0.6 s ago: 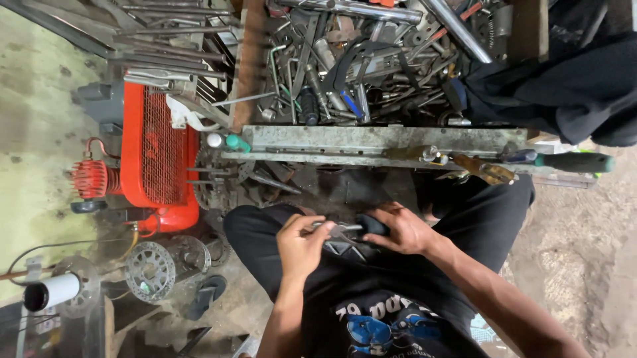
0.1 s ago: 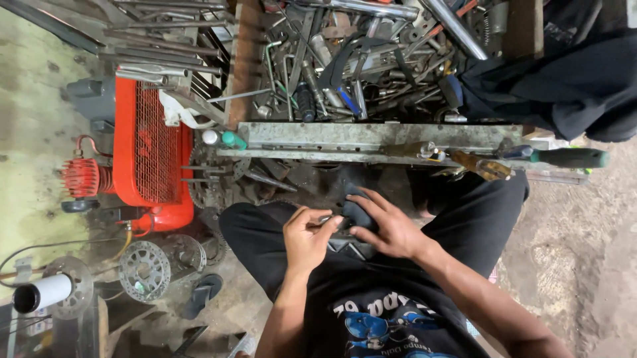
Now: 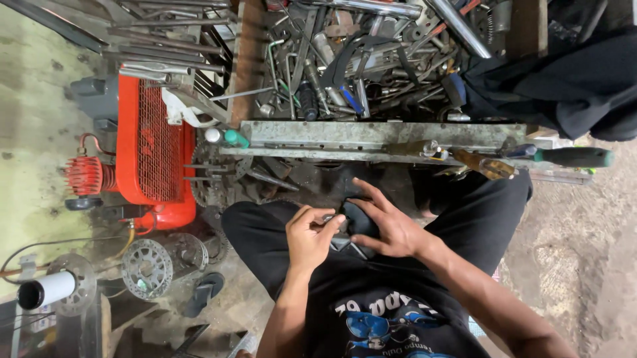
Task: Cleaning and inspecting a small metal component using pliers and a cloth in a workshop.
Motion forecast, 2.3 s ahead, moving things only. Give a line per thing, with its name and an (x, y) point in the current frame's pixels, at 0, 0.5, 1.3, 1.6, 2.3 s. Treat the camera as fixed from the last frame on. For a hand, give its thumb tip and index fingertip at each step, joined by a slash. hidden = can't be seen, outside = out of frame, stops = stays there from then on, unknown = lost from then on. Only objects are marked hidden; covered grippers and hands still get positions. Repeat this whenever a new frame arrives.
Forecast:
metal pliers: (332, 221) (336, 227) (335, 216) (335, 219) (346, 216)
small dark grey cloth: (358, 218) (363, 229) (370, 214) (358, 220) (372, 219)
left hand: (340, 218)/(333, 213) (340, 223)/(335, 223) (328, 210)/(323, 215) (331, 209)/(327, 210) (334, 233)/(338, 238)
right hand: (354, 242)/(350, 200) (359, 244)/(355, 222) (363, 231)/(362, 203) (356, 237)/(355, 213) (374, 205)/(370, 200)

